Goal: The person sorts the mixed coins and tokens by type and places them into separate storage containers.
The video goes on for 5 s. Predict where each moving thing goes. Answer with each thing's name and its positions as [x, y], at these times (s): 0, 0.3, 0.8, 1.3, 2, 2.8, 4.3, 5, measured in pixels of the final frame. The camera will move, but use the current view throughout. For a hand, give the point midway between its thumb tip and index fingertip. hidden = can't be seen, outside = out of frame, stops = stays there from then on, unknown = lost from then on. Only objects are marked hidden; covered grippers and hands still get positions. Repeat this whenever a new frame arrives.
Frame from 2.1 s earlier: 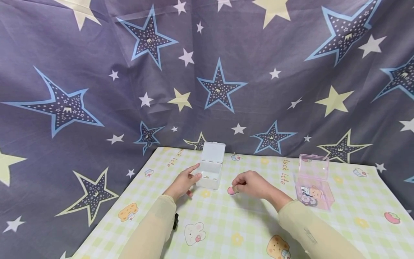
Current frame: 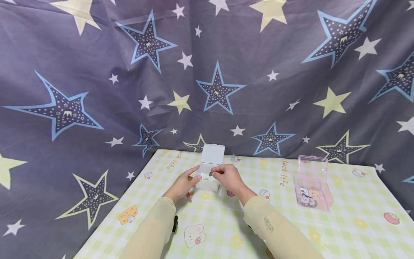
right hand: [207, 172] [207, 172] [216, 172] [238, 175] [232, 189] stops

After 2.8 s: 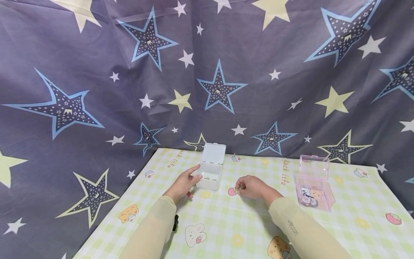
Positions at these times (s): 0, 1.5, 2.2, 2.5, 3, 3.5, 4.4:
small metal coin: [237, 191] [238, 190] [239, 190] [241, 189] [231, 173] [215, 173] [212, 174]
right hand: [233, 191] [234, 191] [235, 190] [235, 187] [226, 172] [211, 171] [208, 173]

